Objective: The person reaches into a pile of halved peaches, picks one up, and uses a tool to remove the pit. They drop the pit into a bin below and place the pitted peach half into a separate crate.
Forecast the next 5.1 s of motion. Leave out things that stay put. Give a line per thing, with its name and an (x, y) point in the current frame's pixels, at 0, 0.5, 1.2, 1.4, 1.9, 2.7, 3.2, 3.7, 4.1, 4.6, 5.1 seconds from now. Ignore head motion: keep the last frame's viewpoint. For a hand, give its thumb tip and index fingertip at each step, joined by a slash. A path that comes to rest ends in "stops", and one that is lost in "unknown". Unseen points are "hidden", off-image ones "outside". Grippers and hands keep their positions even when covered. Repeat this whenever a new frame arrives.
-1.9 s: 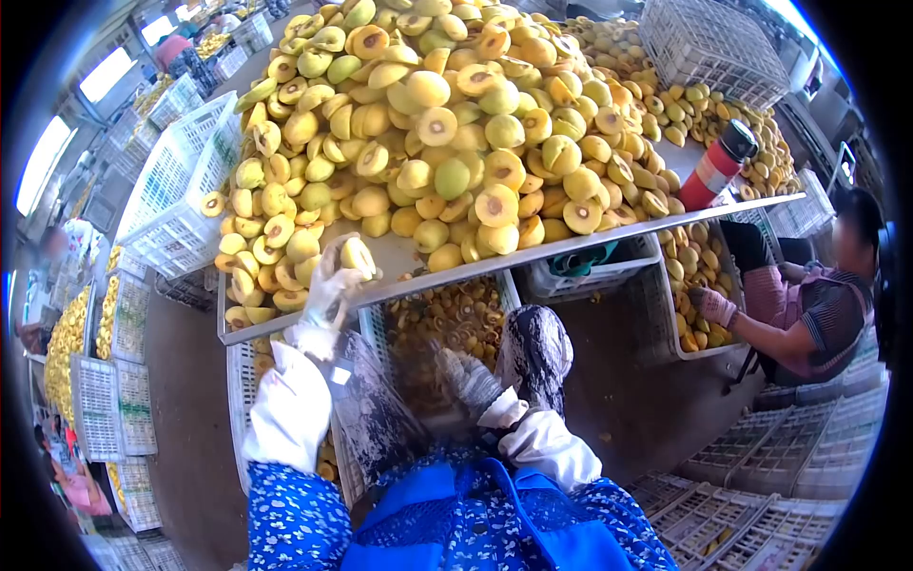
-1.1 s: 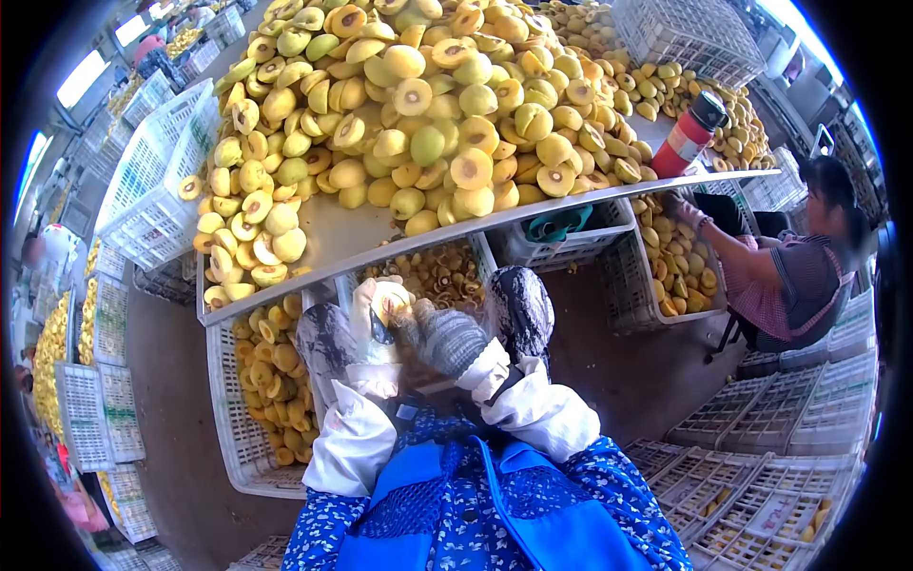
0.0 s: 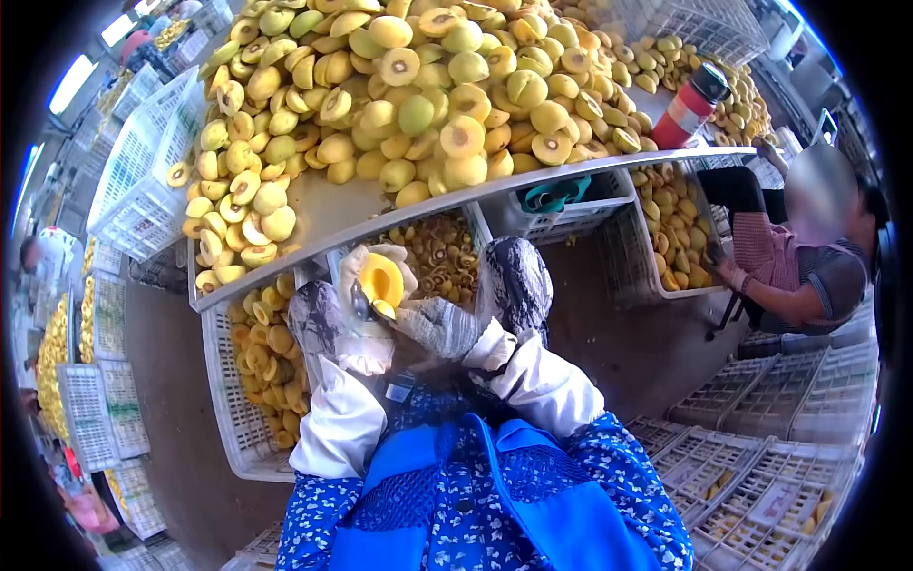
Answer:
pitting knife with wooden handle: (391, 315) (419, 277) (416, 282) (399, 292) (395, 298) (414, 324) (400, 310) (410, 294) (398, 277) (398, 294) (413, 312)
yellow peach half: (271, 198) (271, 198) (271, 226) (328, 264) (382, 283) (408, 293) hidden hidden hidden hidden hidden
yellow peach half: (278, 223) (278, 223) (278, 223) (278, 223) (278, 223) (278, 223) (278, 223) (296, 206) (364, 272) (391, 280) (402, 301)
left hand: (358, 250)/(398, 255) (234, 251)/(213, 245) (244, 220)/(260, 205) (296, 248)/(325, 241) (353, 266)/(372, 258) (392, 265)/(411, 271) (252, 258)/(234, 233) (309, 221)/(301, 187) (334, 254)/(367, 247) (398, 280)/(381, 263) (404, 287)/(408, 279)
right hand: (400, 335)/(388, 326) (411, 271)/(405, 289) (415, 281)/(410, 303) (402, 297)/(396, 299) (393, 307)/(398, 300) (424, 308)/(412, 340) (404, 301)/(407, 333) (418, 294)/(411, 308) (407, 300)/(406, 290) (405, 315)/(393, 294) (415, 329)/(400, 307)

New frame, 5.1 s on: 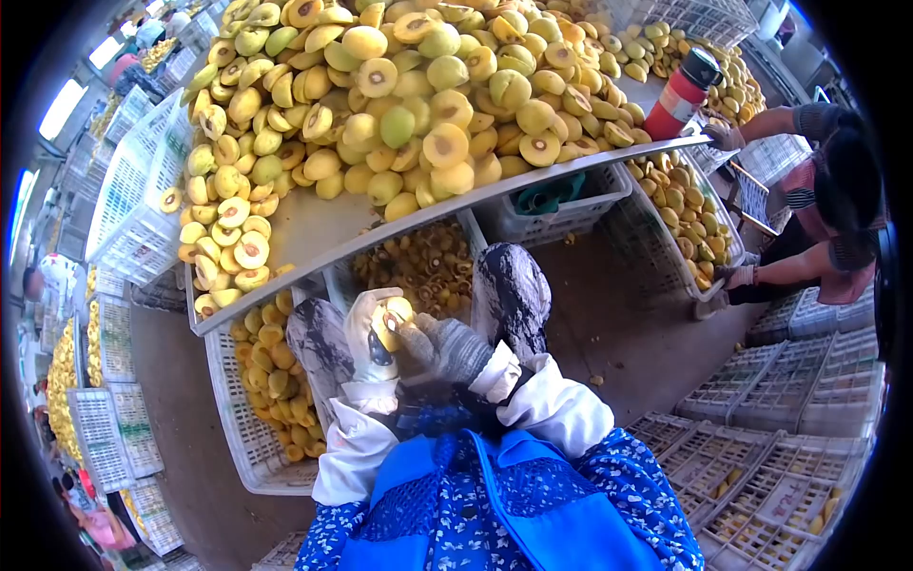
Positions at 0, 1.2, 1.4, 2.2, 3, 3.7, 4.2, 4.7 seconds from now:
pitting knife with wooden handle: (404, 330) (409, 340) (405, 349) (421, 313) (398, 307) (386, 293) (399, 303) (399, 305)
yellow peach half: (251, 250) (251, 250) (251, 250) (251, 250) (251, 250) (327, 263) (380, 291) (389, 290)
left hand: (393, 307)/(397, 298) (403, 295)/(416, 300) (390, 301)/(394, 296) (352, 301)/(374, 303) (232, 271)/(205, 261) (320, 257)/(320, 240) (369, 285)/(373, 274) (352, 275)/(370, 273)
right hand: (407, 347)/(391, 325) (414, 335)/(414, 359) (410, 331)/(395, 362) (407, 339)/(412, 323) (382, 331)/(386, 316) (398, 314)/(387, 298) (407, 326)/(399, 303) (398, 326)/(402, 310)

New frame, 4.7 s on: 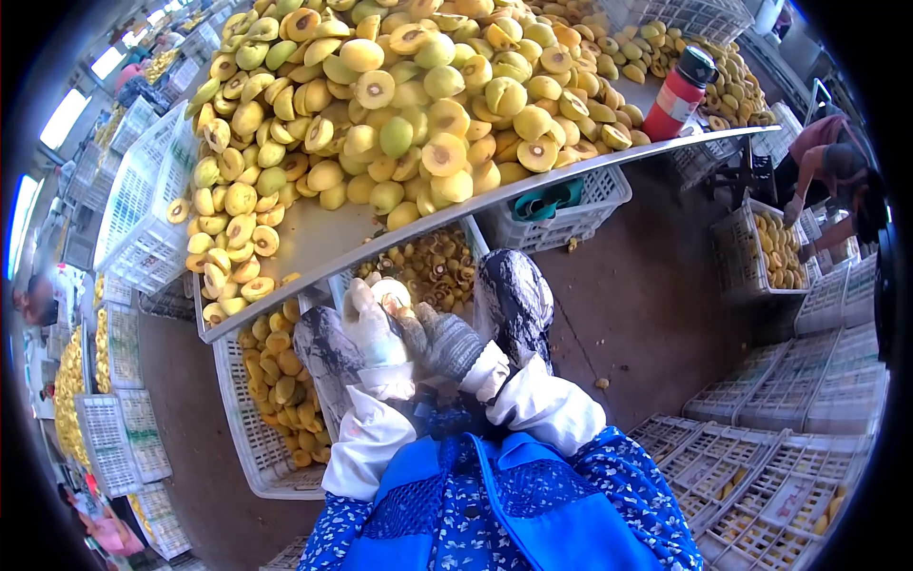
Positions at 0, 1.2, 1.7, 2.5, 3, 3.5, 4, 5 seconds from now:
pitting knife with wooden handle: (401, 311) (415, 341) (401, 322) (389, 329) (339, 542) (418, 315) (418, 316) (433, 323)
yellow peach half: (265, 240) (265, 240) (279, 247) (311, 263) (362, 286) (377, 299) (399, 304) (411, 309)
left hand: (354, 283)/(372, 281) (350, 281)/(385, 277) (263, 240)/(260, 211) (289, 245)/(324, 247) (317, 273)/(367, 262) (356, 289)/(375, 278) (382, 300)/(385, 290) (418, 309)/(414, 281)
right hand: (400, 332)/(404, 316) (427, 319)/(403, 333) (403, 331)/(407, 346) (404, 337)/(427, 331) (425, 518)/(423, 503) (424, 333)/(431, 318) (414, 340)/(428, 316) (435, 323)/(423, 322)

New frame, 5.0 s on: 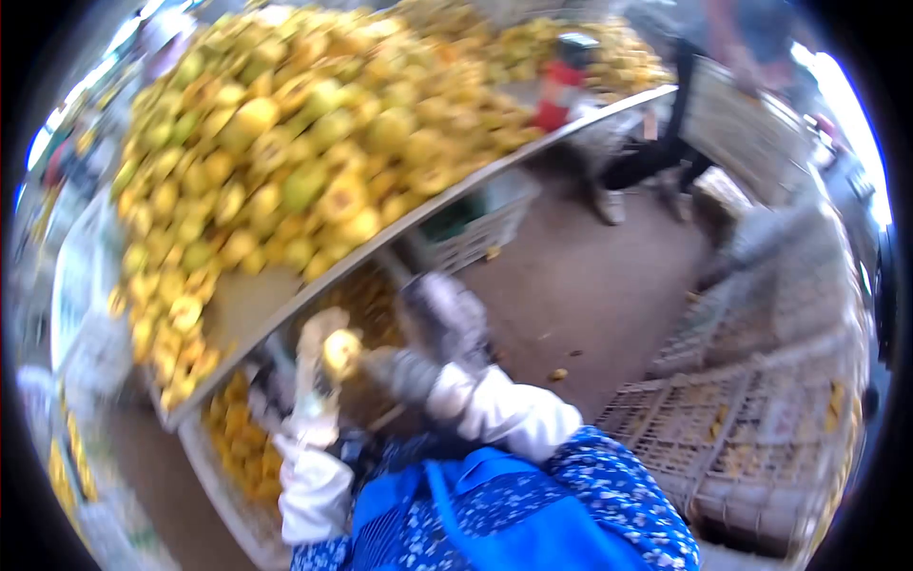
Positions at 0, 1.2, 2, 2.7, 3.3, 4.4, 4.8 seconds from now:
pitting knife with wooden handle: (368, 360) (368, 359) (369, 383) (346, 385) (366, 387) (342, 354) (336, 354)
yellow peach half: (341, 351) (335, 367) (349, 378) (346, 368) (244, 438) hidden hidden
yellow peach half: (185, 311) (185, 311) (185, 311) (185, 311) (185, 311) (267, 333) (316, 344)
left hand: (347, 350)/(338, 325) (294, 351)/(336, 342) (306, 360)/(353, 359) (386, 325)/(400, 343) (226, 424)/(232, 424) (253, 325)/(257, 313) (291, 338)/(303, 327)
right hand: (369, 359)/(359, 361) (359, 377)/(377, 363) (376, 395)/(369, 382) (338, 393)/(337, 386) (352, 394)/(352, 397) (348, 359)/(345, 362) (338, 371)/(345, 357)

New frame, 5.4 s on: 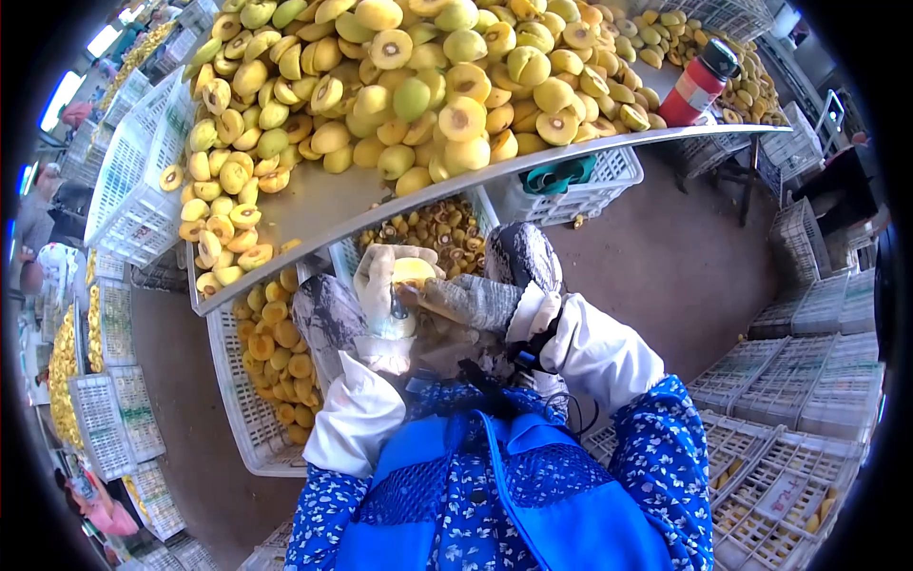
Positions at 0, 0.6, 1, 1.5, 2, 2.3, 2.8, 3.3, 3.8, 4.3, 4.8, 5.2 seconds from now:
pitting knife with wooden handle: (419, 298) (424, 330) (415, 307) (435, 241) (430, 265) (425, 297) (430, 301) (434, 300) (434, 316) (423, 312) (390, 260) (396, 303)
yellow peach half: (412, 271) (382, 279) hidden hidden hidden hidden hidden hidden hidden hidden hidden hidden
yellow peach half: (244, 216) (244, 216) (244, 216) (336, 214) (382, 274) (395, 281) (413, 288) (433, 279) (433, 291) hidden hidden hidden
left hand: (387, 250)/(409, 257) (354, 263)/(378, 255) (249, 224)/(229, 205) (323, 208)/(325, 182) (367, 259)/(389, 247) (384, 268)/(396, 255) (394, 265)/(406, 260) (413, 255)/(423, 256) (422, 267)/(431, 269) (241, 302)/(221, 297) (264, 79)/(236, 76) (320, 152)/(299, 132)
right hand: (419, 299)/(428, 327) (434, 305)/(412, 337) (413, 312)/(413, 319) (423, 259)/(414, 248) (433, 278)/(418, 271) (434, 316)/(428, 307) (438, 336)/(432, 298) (430, 331)/(425, 303) (430, 324)/(420, 337) (420, 316)/(414, 328) (387, 274)/(384, 275) (389, 322)/(389, 316)

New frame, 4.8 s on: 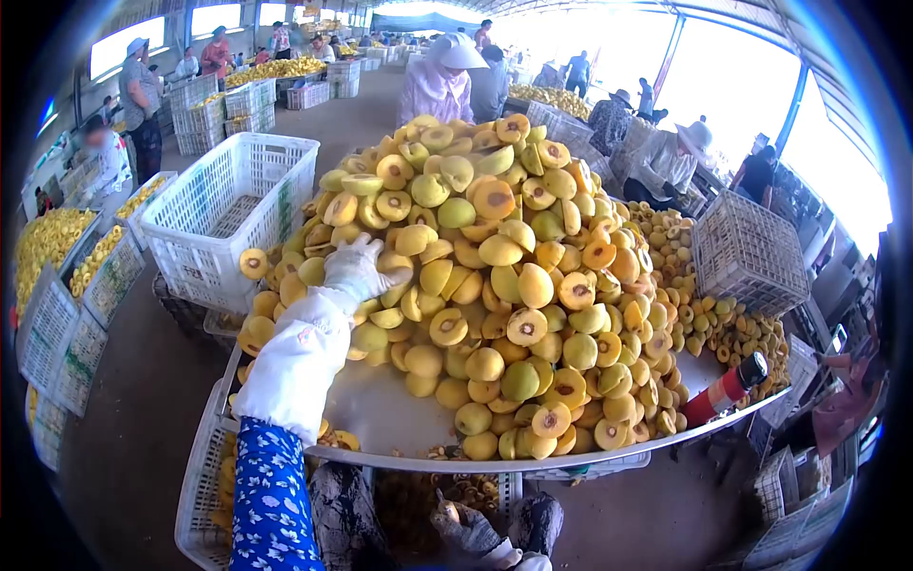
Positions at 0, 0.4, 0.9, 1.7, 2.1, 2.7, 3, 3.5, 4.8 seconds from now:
pitting knife with wooden handle: (445, 507) (442, 545) (483, 561) (484, 523) (467, 518) (467, 528) (474, 536) (477, 559) (465, 531)
yellow peach half: hidden hidden hidden (444, 473) (461, 515) (474, 522) (481, 528) (487, 551) hidden
yellow peach half: hidden hidden hidden (408, 439) (408, 439) (408, 439) (408, 439) (408, 439) (427, 431)
left hand: (409, 278)/(380, 242) (429, 391)/(417, 358) (465, 391)/(450, 371) (417, 447)/(456, 454) (443, 500)/(465, 493) (459, 507)/(465, 500) (467, 512)/(475, 507) (490, 537)/(495, 543) (433, 426)/(428, 409)
right hand: (439, 518)/(433, 515) (430, 557)/(429, 551) outside/(468, 558) (487, 538)/(488, 531) (469, 535)/(469, 522) (455, 562)/(470, 524) (476, 552)/(463, 535) (485, 570)/outside (464, 532)/(454, 530)

